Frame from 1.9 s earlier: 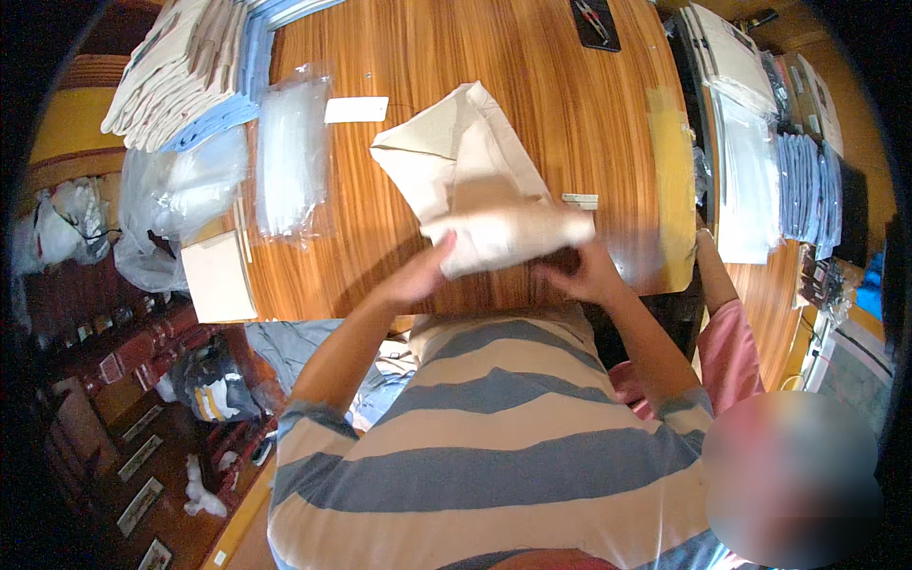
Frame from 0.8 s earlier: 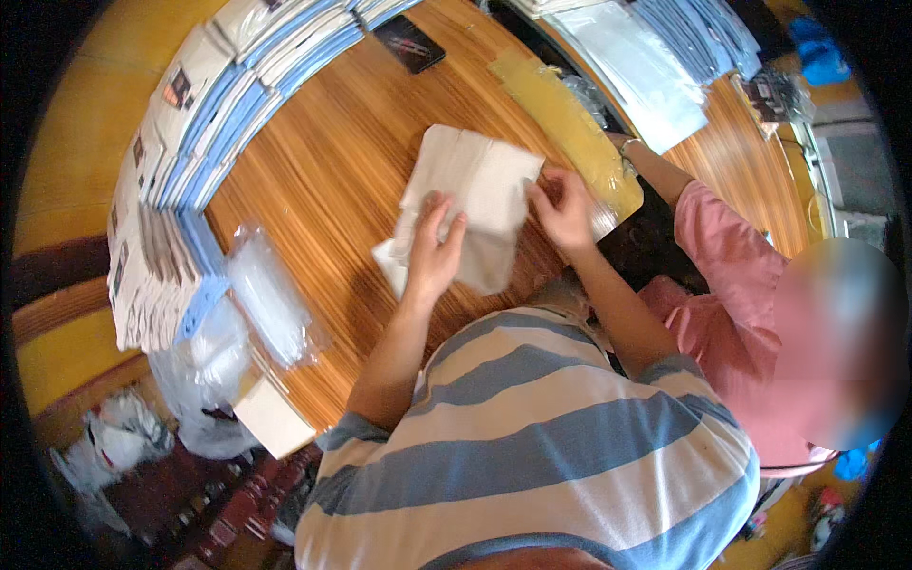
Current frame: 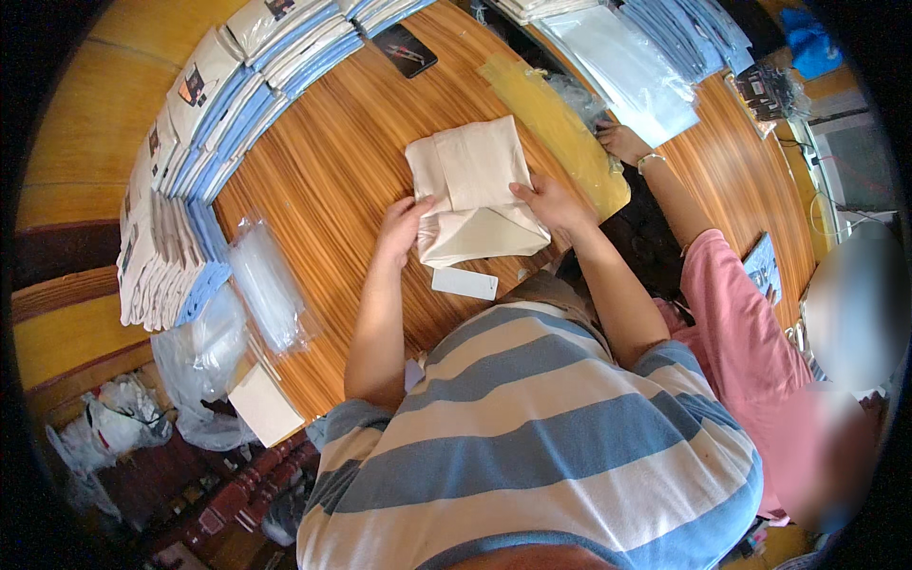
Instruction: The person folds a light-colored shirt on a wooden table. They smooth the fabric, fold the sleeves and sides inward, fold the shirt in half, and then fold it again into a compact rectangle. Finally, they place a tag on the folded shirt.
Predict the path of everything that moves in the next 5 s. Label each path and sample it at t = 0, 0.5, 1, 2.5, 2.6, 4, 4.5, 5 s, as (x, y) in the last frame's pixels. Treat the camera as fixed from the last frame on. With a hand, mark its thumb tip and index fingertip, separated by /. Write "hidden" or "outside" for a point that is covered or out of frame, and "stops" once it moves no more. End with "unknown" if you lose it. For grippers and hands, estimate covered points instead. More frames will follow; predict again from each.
cream shirt: (476, 192) (307, 153) (413, 254) (428, 258) (429, 256) (424, 254) (426, 251) (440, 288)
left hand: (433, 198)/(436, 206) (276, 204)/(275, 189) (390, 304)/(385, 298) (408, 343)/(407, 336) (407, 340)/(406, 332) (465, 297)/(437, 254) (438, 280)/(419, 247) (448, 357)/(461, 334)
right hand: (509, 184)/(516, 194) (357, 143)/(373, 142) (456, 260)/(466, 256) (502, 298)/(504, 285) (502, 298)/(503, 285) (442, 274)/(427, 235) (431, 283)/(411, 248) (516, 304)/(485, 299)

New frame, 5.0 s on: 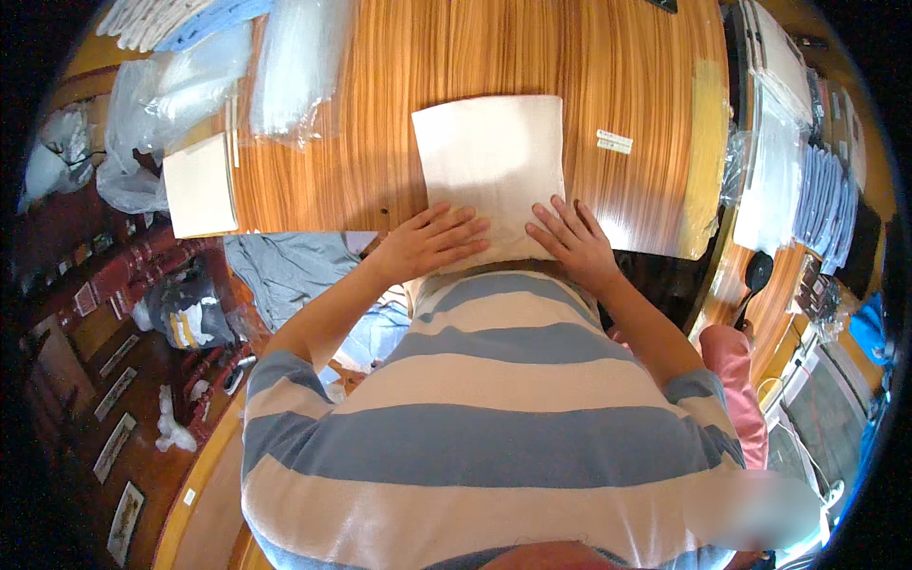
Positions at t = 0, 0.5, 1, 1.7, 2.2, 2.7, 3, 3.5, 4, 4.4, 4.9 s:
cream shirt: (492, 178) (475, 127) (507, 107) (514, 124) stops
navy and white hang tag: hidden (409, 236) (565, 100) (566, 121) (570, 122) (531, 103) stops
red-handled thread snips: hidden hidden outside outside outside outside outside outside outside (512, 144) (496, 148)
left hand: (451, 251)/(484, 240) (415, 61)/(413, 49) (556, 196)/(562, 178) (546, 157)/(531, 121) (553, 157)/(536, 141) (471, 123)/(462, 116) (494, 125)/(485, 114) (468, 138)/(464, 133) (474, 153)/(468, 151) (475, 157)/(468, 156) (489, 167)/(486, 161)
right hand: (548, 250)/(530, 224) (573, 168)/(568, 157) (497, 256)/(500, 251) (574, 118)/(583, 134) (579, 106)/(582, 129) (529, 95)/(550, 98) (614, 56)/(627, 62) outside outside (517, 162)/(516, 136) (504, 164)/(507, 140)

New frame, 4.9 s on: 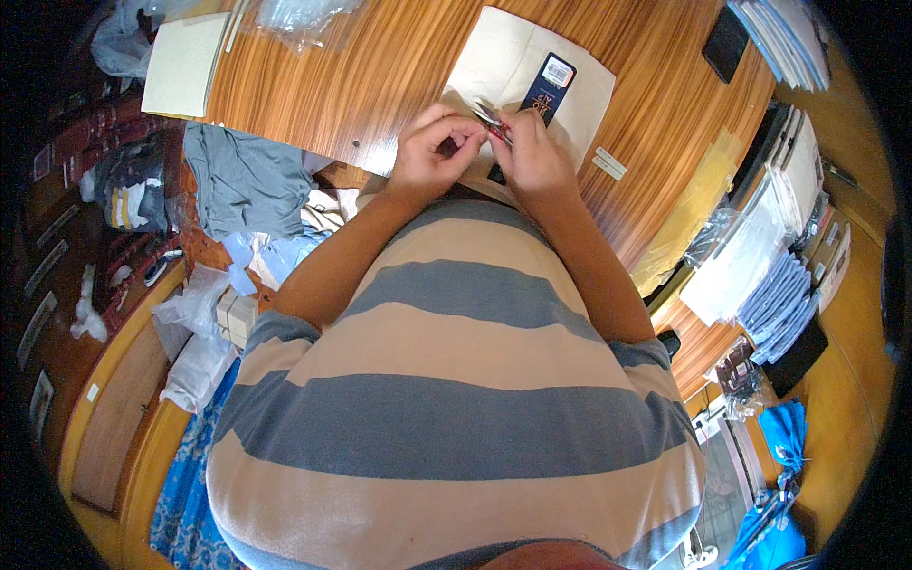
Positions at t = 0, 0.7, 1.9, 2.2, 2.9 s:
red-handled thread snips: (493, 123) (656, 145) stops
left hand: (477, 138)/(477, 131) (334, 235)/(316, 231) (411, 146)/(416, 130) (398, 141)/(402, 132) (417, 129)/(411, 142)
right hand: (493, 140)/(506, 119) (647, 144)/(667, 140) (520, 205)/(532, 194) (515, 200)/(526, 190) (521, 177)/(528, 177)

